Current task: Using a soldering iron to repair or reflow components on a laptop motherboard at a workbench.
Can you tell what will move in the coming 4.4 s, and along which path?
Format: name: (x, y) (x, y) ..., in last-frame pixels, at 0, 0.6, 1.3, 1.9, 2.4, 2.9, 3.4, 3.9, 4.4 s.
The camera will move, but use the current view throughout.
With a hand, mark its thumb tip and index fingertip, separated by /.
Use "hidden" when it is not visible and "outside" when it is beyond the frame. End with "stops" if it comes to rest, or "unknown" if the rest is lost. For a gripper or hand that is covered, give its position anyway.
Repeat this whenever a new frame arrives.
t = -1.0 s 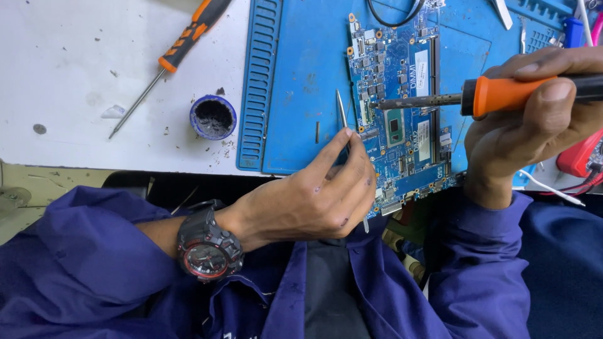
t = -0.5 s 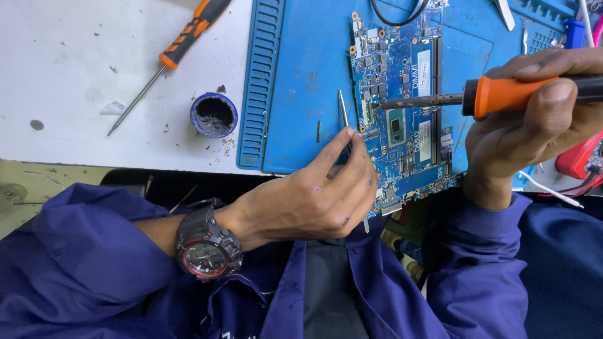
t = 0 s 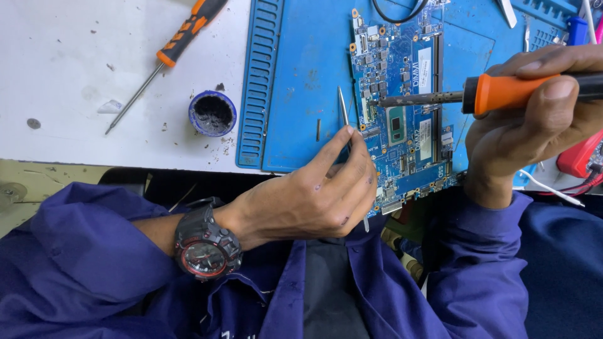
right hand: (568, 81)/(539, 79) (563, 87)/(544, 76) (560, 84)/(537, 76) (558, 84)/(536, 76) (563, 89)/(535, 83) (563, 93)/(535, 84) (557, 95)/(533, 86) (559, 95)/(531, 87) (563, 96)/(529, 88)

